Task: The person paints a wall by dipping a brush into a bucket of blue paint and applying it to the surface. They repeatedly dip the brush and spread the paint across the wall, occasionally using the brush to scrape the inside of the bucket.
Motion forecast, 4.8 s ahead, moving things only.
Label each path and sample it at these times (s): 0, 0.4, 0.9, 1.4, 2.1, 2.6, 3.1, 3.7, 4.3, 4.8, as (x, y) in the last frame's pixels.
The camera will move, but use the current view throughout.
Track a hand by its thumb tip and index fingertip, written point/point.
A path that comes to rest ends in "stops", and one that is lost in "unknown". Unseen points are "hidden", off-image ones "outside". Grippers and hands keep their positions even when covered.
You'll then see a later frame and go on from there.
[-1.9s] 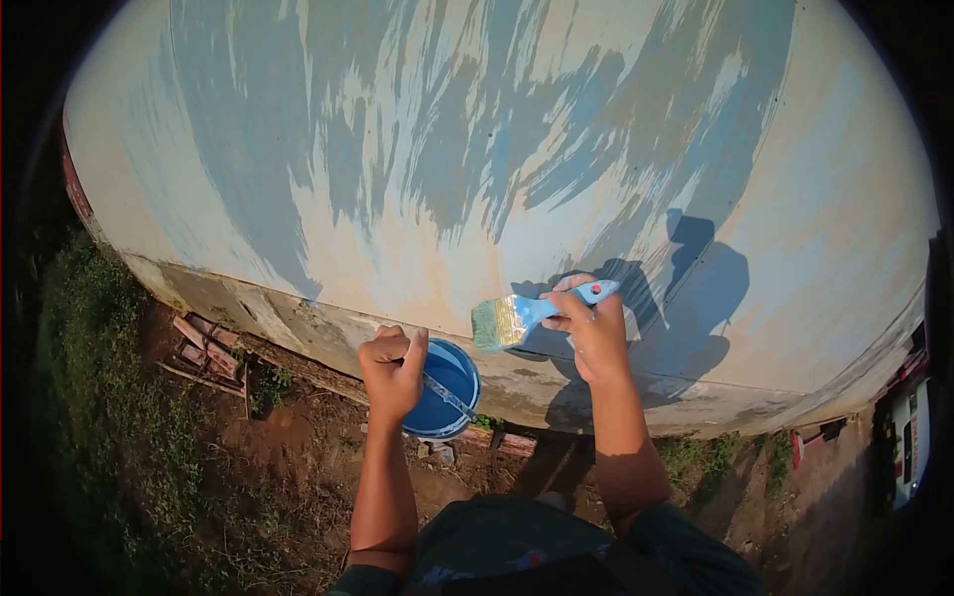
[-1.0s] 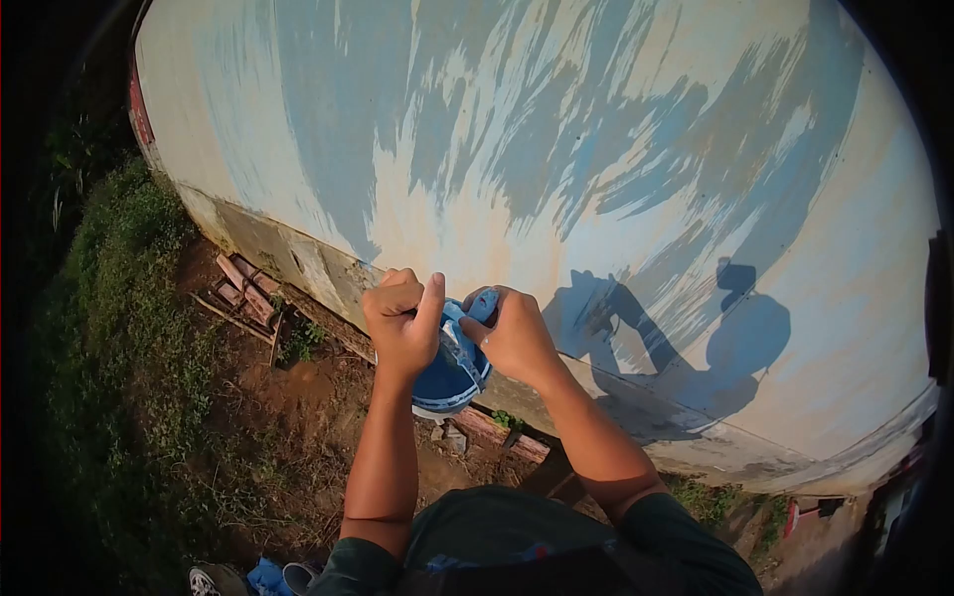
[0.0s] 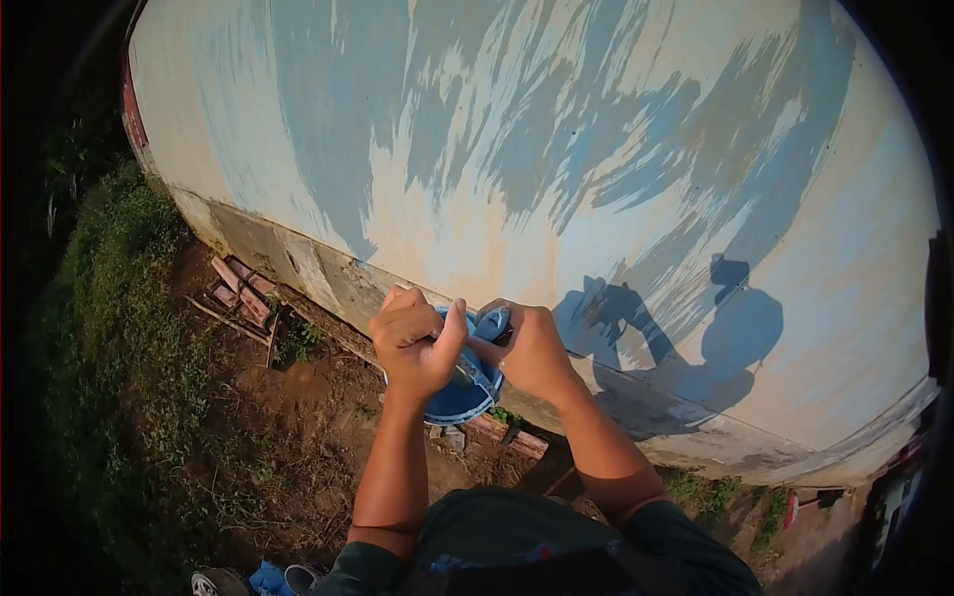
blue-handled paintbrush: (489, 326) (508, 344) (529, 353) (554, 349) (583, 231) (639, 156) (616, 200) (675, 222) (587, 273) (526, 308)
small blue paint bucket: (455, 380) (469, 393) (478, 398) (491, 389) (490, 369) (472, 380) (477, 387) (496, 384) (479, 380) (443, 384)
left hand: (462, 306)/(441, 341) (451, 312)/(432, 349) (464, 319)/(447, 355) (499, 311)/(478, 343) (499, 305)/(484, 335) (476, 321)/(460, 350) (485, 333)/(475, 357) (507, 334)/(494, 359) (485, 335)/(474, 359) (432, 352)/(428, 378)
right hand: (473, 347)/(484, 330) (540, 333)/(534, 332) (559, 341)/(555, 343) (553, 347)/(557, 344) (590, 260)/(579, 241) (637, 182)/(635, 164) (617, 216)/(618, 204) (674, 246)/(672, 226) (588, 300)/(583, 280) (532, 327)/(524, 313)

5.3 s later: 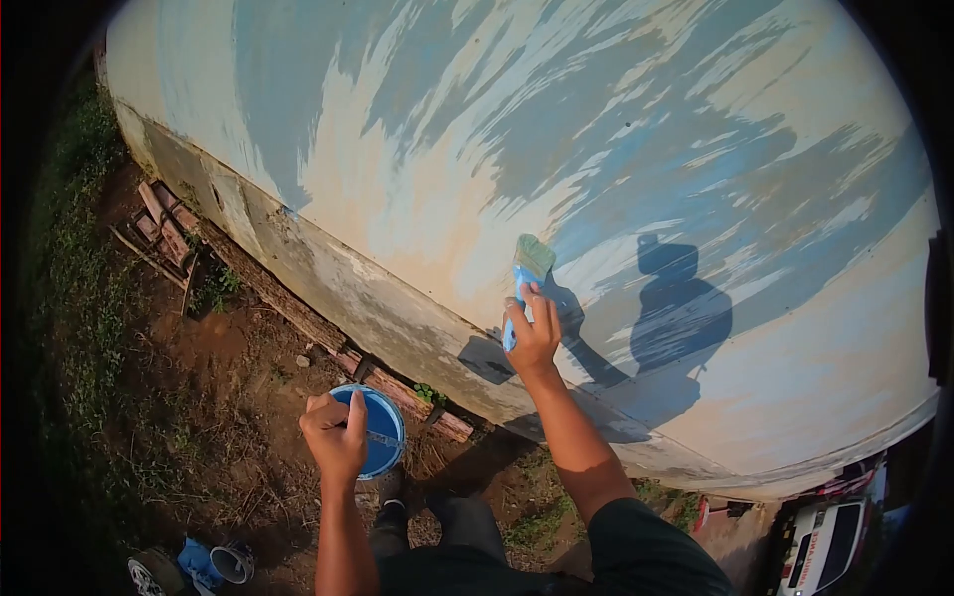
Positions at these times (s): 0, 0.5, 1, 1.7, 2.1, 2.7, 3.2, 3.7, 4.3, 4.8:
blue-handled paintbrush: (525, 280) (565, 274) (527, 310) (566, 304) (522, 418) (503, 404) (489, 399) (494, 398) stops
small blue paint bucket: (365, 432) (366, 415) (370, 415) (381, 423) (451, 417) (501, 438) (467, 436) (458, 427) (466, 431) (454, 431)
left hand: (357, 395)/(352, 423) (378, 406)/(368, 418) (378, 418)/(369, 422) (394, 425)/(384, 422) (458, 398)/(455, 390) (507, 389)/(518, 402) (466, 387)/(482, 394) (445, 373)/(467, 382) (441, 371)/(462, 384) (425, 368)/(448, 385)
right hand: (515, 308)/(510, 299) (553, 297)/(551, 289) (521, 334)/(517, 325) (559, 326)/(561, 316) (544, 404)/(548, 402) (496, 414)/(503, 401) (478, 409)/(487, 406) (451, 405)/(455, 397) (507, 386)/(509, 392) (526, 397)/(525, 397)

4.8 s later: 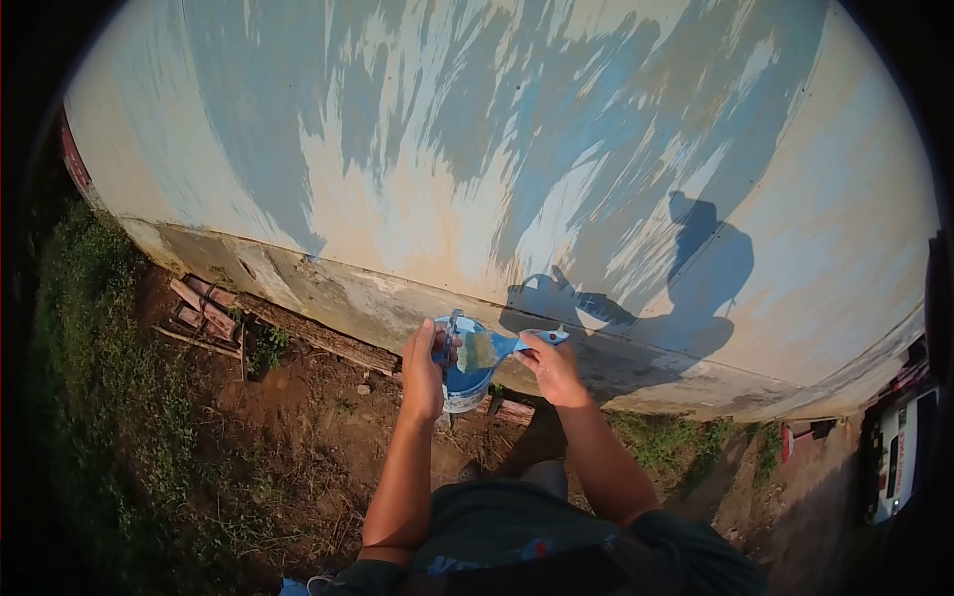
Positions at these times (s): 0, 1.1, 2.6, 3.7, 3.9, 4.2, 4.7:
blue-handled paintbrush: (504, 346) (424, 330) (417, 211) (397, 176) (396, 219) (381, 183) (385, 208)
small blue paint bucket: (461, 368) (394, 369) (333, 286) (322, 328) (322, 320) (319, 318) (305, 330)
left hand: (422, 320)/(447, 332) (325, 323)/(358, 324) (312, 244)/(332, 254) (308, 311)/(319, 315) (307, 304)/(318, 308) (307, 305)/(318, 310) (299, 316)/(306, 319)
right hand: (527, 335)/(528, 336) (443, 316)/(440, 312) (420, 219)/(427, 214) (400, 196)/(400, 182) (401, 236)/(397, 225) (383, 200)/(383, 188) (386, 226)/(385, 215)

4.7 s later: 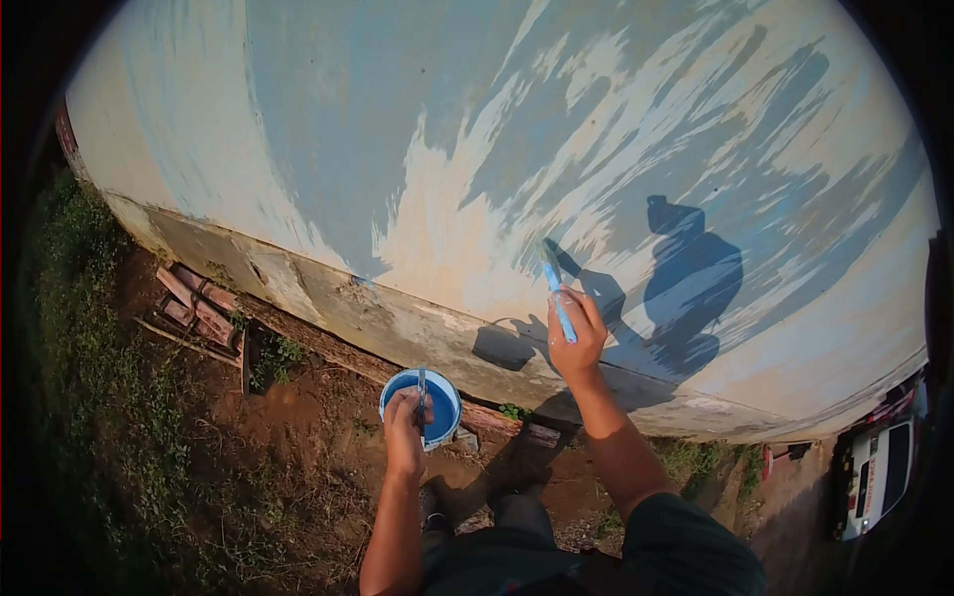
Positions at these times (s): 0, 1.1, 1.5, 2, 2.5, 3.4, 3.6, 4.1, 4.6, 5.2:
blue-handled paintbrush: (556, 283) (581, 320) (615, 295) (595, 295) (625, 236) (512, 330) (525, 308) (518, 329) (508, 342) (512, 337)
small blue paint bucket: (422, 410) (468, 408) (491, 402) (462, 408) (441, 407) (422, 414) (426, 414) (435, 403) (433, 414) (441, 414)
left hand: (411, 393)/(421, 396) (458, 390)/(464, 391) (473, 387)/(481, 384) (446, 396)/(452, 393) (429, 387)/(435, 384) (406, 407)/(416, 404) (411, 408)/(416, 405) (416, 400)/(423, 400) (418, 408)/(423, 408) (426, 412)/(431, 410)
right hand: (554, 304)/(558, 293) (585, 334)/(589, 327) (611, 314)/(618, 307) (588, 319)/(592, 309) (619, 258)/(631, 247) (515, 353)/(508, 340) (526, 338)/(521, 323) (517, 356)/(513, 340) (509, 366)/(504, 351) (512, 357)/(508, 342)

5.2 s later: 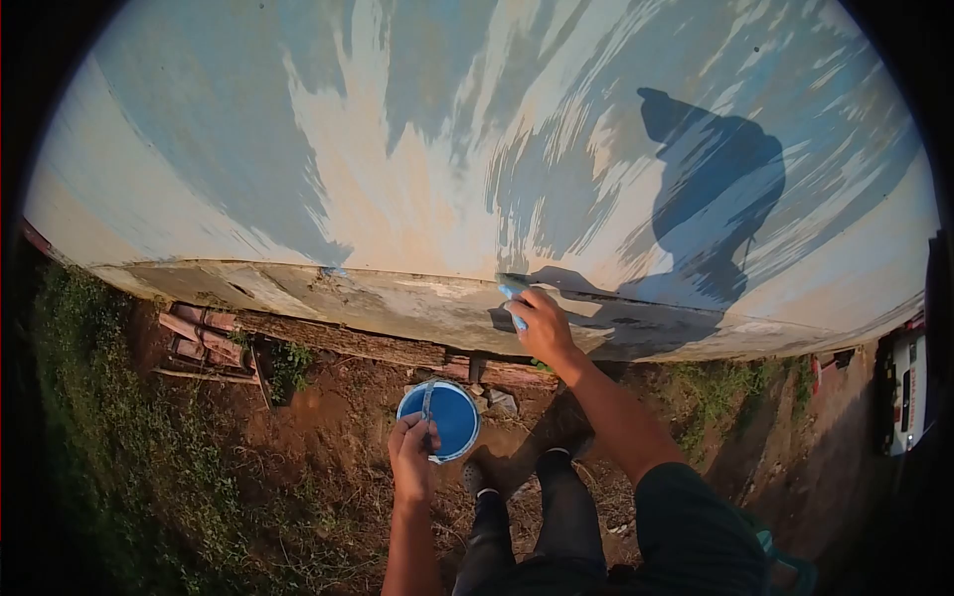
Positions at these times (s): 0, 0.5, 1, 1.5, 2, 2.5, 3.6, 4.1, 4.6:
blue-handled paintbrush: (514, 298) (537, 291) (550, 294) (562, 297) (572, 294) (558, 282) (570, 288) (580, 302) (589, 302)
small blue paint bucket: (440, 420) (444, 418) (469, 401) (469, 418) (482, 416) (484, 413) (460, 418) (475, 416) (481, 413)
left hand: (420, 422)/(428, 417) (436, 413)/(442, 410) (452, 407)/(459, 402) (456, 417)/(460, 413) (465, 418)/(469, 412) (465, 415)/(472, 410) (442, 420)/(447, 414) (455, 423)/(458, 417) (479, 414)/(480, 409)
right hand: (520, 323)/(510, 306) (544, 320)/(532, 301) (551, 324)/(544, 307) (559, 322)/(556, 310) (566, 331)/(564, 316) (557, 324)/(551, 312) (572, 319)/(566, 304) (581, 336)/(575, 315) (592, 325)/(588, 308)

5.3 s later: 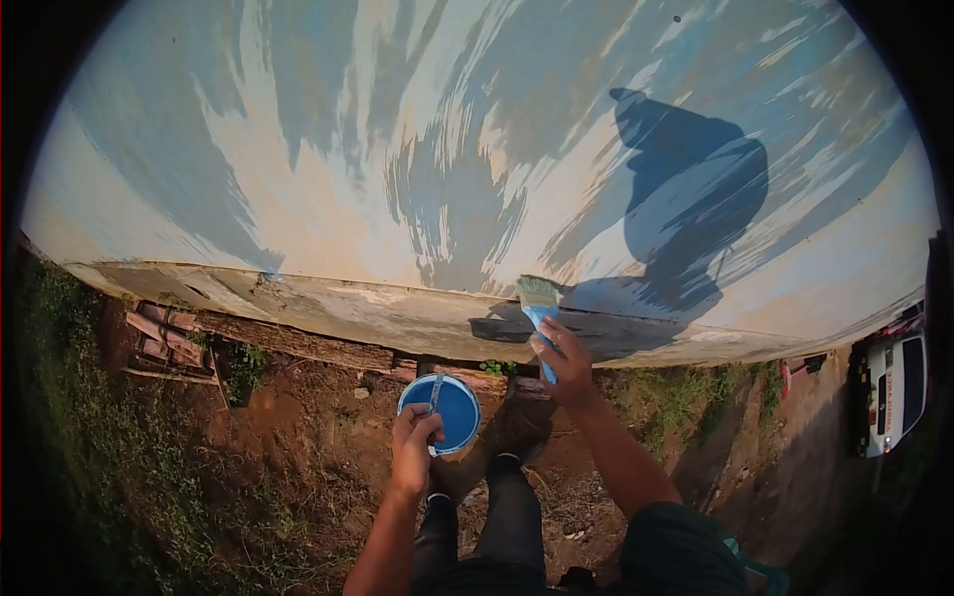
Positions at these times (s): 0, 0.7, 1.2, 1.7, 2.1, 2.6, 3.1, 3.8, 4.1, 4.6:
blue-handled paintbrush: (541, 317) (544, 324) (478, 325) (463, 324) (478, 295) (527, 261) (497, 294) (479, 408) (405, 431) hidden
small blue paint bucket: (440, 413) (443, 417) (419, 431) (387, 433) (372, 443) (353, 441) (368, 452) (328, 467) (316, 513) (307, 523)
left hand: (433, 416)/(435, 410) (442, 419)/(439, 414) (415, 433)/(416, 428) (385, 436)/(386, 431) (364, 442)/(367, 437) (343, 444)/(348, 438) (351, 449)/(354, 445) (288, 431)/(303, 433) (244, 452)/(288, 455) (226, 451)/(295, 460)
right hand: (543, 349)/(538, 339) (549, 353)/(541, 341) (485, 357)/(474, 340) (470, 346)/(458, 333) (483, 324)/(476, 314) (517, 308)/(510, 301) (497, 328)/(489, 311) (518, 386)/(527, 380) (416, 412)/(430, 408) (364, 444)/(354, 432)

